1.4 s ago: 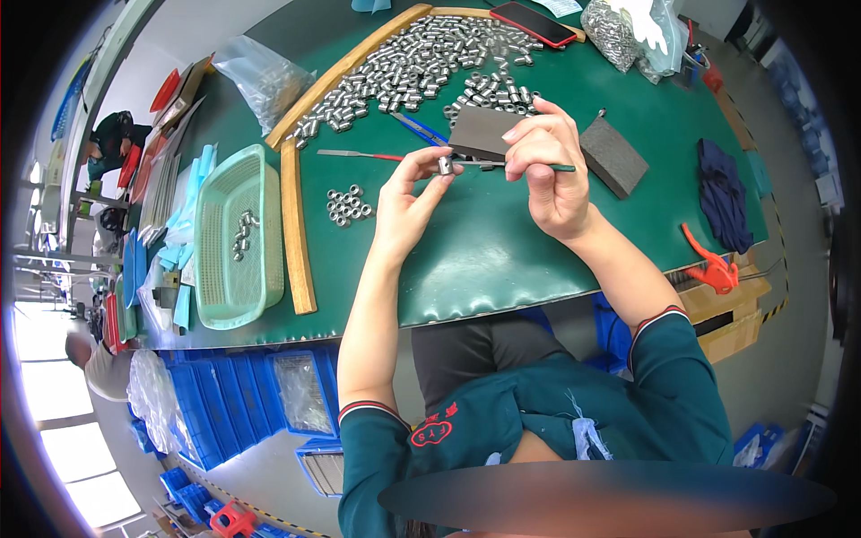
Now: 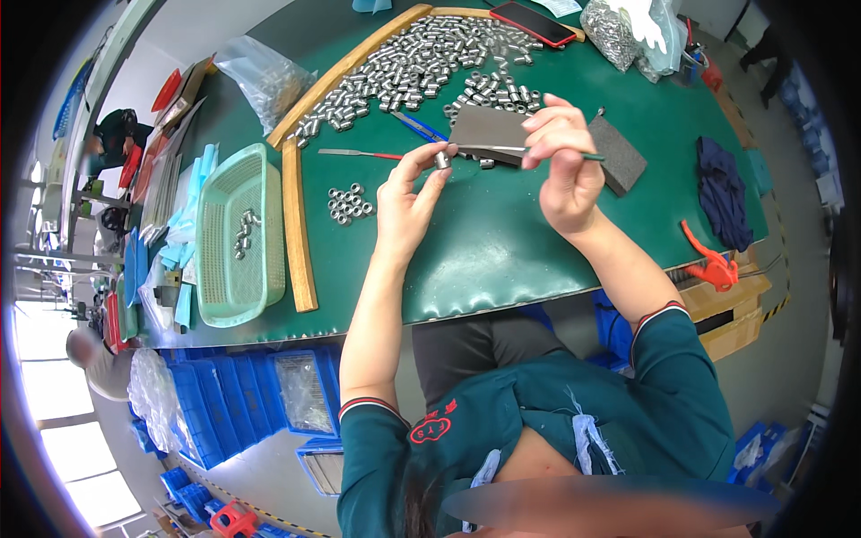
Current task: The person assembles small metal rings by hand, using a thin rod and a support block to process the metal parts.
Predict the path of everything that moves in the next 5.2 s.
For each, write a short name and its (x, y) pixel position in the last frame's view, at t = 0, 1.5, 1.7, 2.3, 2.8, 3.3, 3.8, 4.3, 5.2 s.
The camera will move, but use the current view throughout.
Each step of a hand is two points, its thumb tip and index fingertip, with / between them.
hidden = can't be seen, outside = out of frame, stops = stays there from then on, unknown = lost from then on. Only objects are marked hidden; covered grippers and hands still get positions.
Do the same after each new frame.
green-handled needle file: (531, 151) (492, 170) (495, 143) (544, 102) (529, 160) (492, 176) (514, 183) (513, 192) (511, 207)
left hand: (452, 170)/(445, 141) (448, 180)/(447, 153) (444, 176)/(436, 149) (442, 166)/(430, 143) (434, 164)/(433, 137) (433, 168)/(437, 142) (437, 169)/(429, 145) (450, 180)/(451, 156) (439, 174)/(430, 150)
right hand: (555, 149)/(534, 148) (486, 179)/(487, 169) (518, 129)/(496, 144) (579, 92)/(542, 95) (533, 166)/(524, 157) (483, 194)/(492, 183) (518, 215)/(514, 188) (463, 206)/(473, 192) (510, 245)/(509, 217)

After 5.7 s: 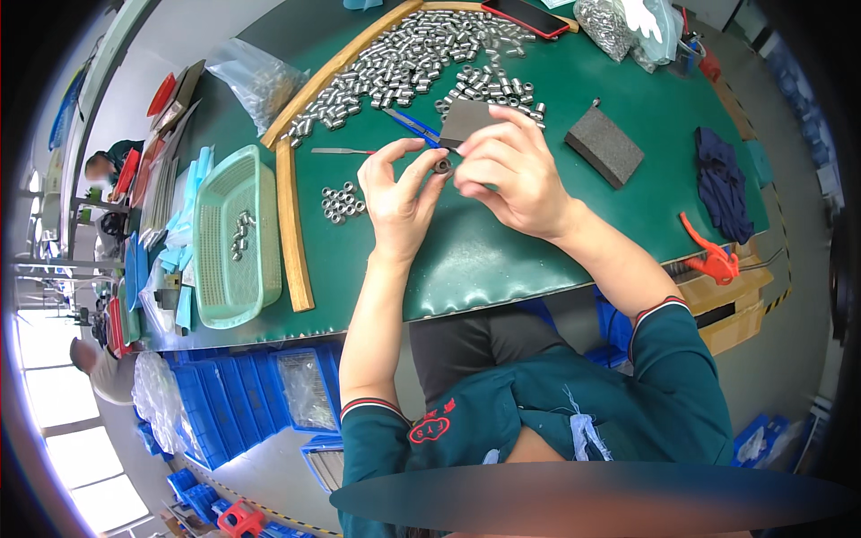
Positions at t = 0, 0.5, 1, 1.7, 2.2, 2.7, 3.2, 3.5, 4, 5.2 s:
small metal ring: (441, 165) (416, 161) (428, 169) (409, 148) (421, 152) (427, 156) (427, 159) (427, 158) (400, 147) (406, 153)
green-handled needle file: (488, 190) (476, 175) (473, 180) (502, 153) (492, 163) (506, 155) (479, 169) (482, 171) (468, 150) hidden
left hand: (437, 173)/(436, 150) (422, 167)/(417, 146) (429, 169)/(423, 151) (405, 153)/(405, 133) (419, 157)/(421, 140) (436, 166)/(422, 143) (442, 170)/(426, 148) (438, 169)/(421, 146) (411, 154)/(395, 133) (420, 158)/(409, 141)
right hand: (452, 191)/(463, 175) (479, 205)/(482, 183) (463, 201)/(471, 184) (512, 160)/(508, 155) (507, 173)/(498, 165) (507, 162)/(509, 156) (475, 182)/(484, 174) (475, 185)/(483, 173) (475, 150)/(479, 145) (461, 187)/(461, 177)

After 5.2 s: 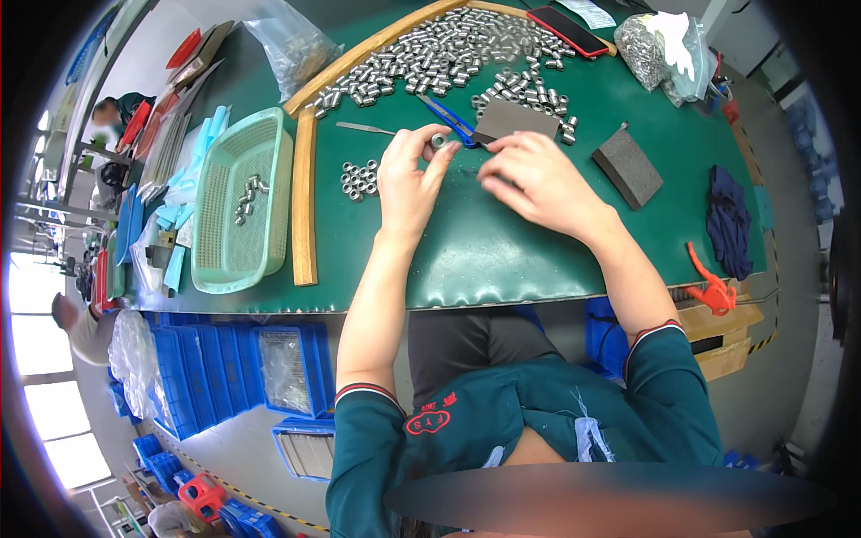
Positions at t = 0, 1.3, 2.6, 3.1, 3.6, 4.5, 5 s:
dark gray sanding block with label: (517, 124) (480, 145) (461, 172) (476, 139) (505, 112) (505, 110) (488, 128)
right hand: (489, 184)/(490, 173) (484, 187)/(469, 127) (480, 203)/(447, 169) (489, 175)/(463, 135) (510, 148)/(491, 107) (508, 148)/(494, 104) (499, 165)/(476, 126)

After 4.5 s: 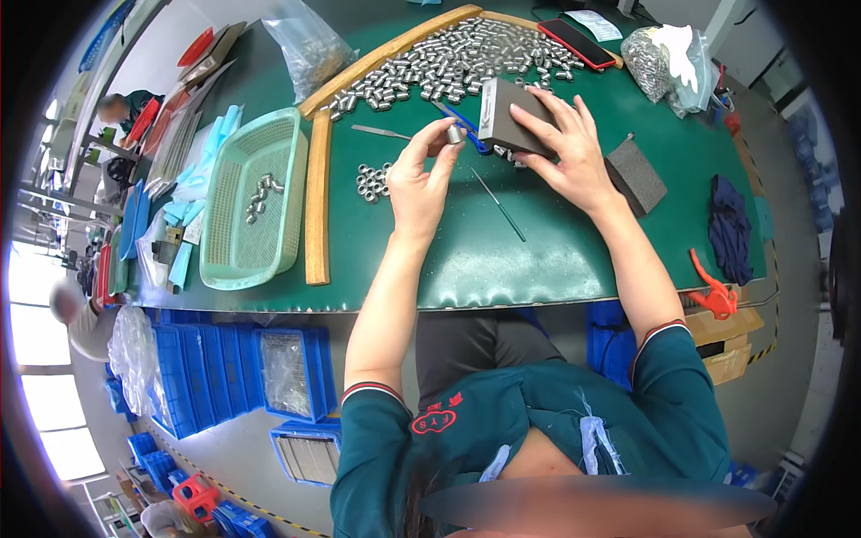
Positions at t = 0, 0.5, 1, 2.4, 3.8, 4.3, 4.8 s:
small metal ring: (455, 134) (456, 135) (457, 135) (461, 137) (455, 140) (444, 134) (279, 148)
dark gray sanding block with label: (521, 118) (505, 134) (508, 127) (512, 129) (533, 125) stops
left hand: (456, 148)/(450, 124) (460, 159)/(457, 132) (457, 148)/(452, 121) (457, 153)/(452, 128) (466, 151)/(451, 137) (459, 142)/(443, 120) (285, 152)/(276, 142)
right hand: (520, 155)/(509, 112) (511, 172)/(492, 132) (509, 168)/(499, 120) (518, 165)/(497, 124) (534, 152)/(533, 106) (526, 160)/(531, 111) (498, 195)/(487, 161)

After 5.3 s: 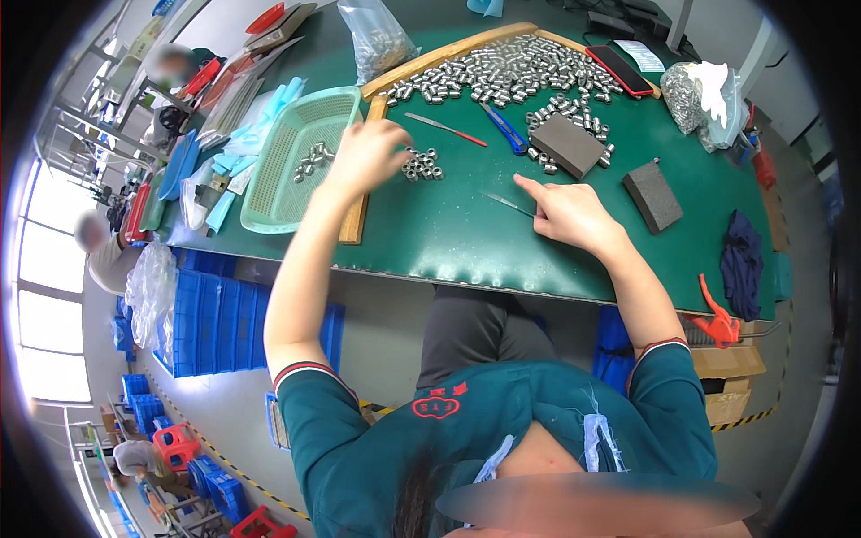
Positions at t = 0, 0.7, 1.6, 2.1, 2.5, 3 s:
green-handled needle file: (527, 213) (556, 148) (572, 154) (573, 158) (563, 172) (582, 174)
small metal ring: hidden (485, 119) (505, 151) (510, 161) (515, 167) (507, 156)
left hand: (407, 157)/(404, 145) (491, 126)/(490, 110) (508, 162)/(504, 141) (515, 172)/(511, 149) (515, 177)/(515, 155) (511, 171)/(507, 148)
right hand: (543, 218)/(515, 180) (558, 149)/(542, 143) (563, 154)/(563, 157) (569, 165)/(568, 163) (543, 184)/(555, 173) (577, 199)/(578, 185)

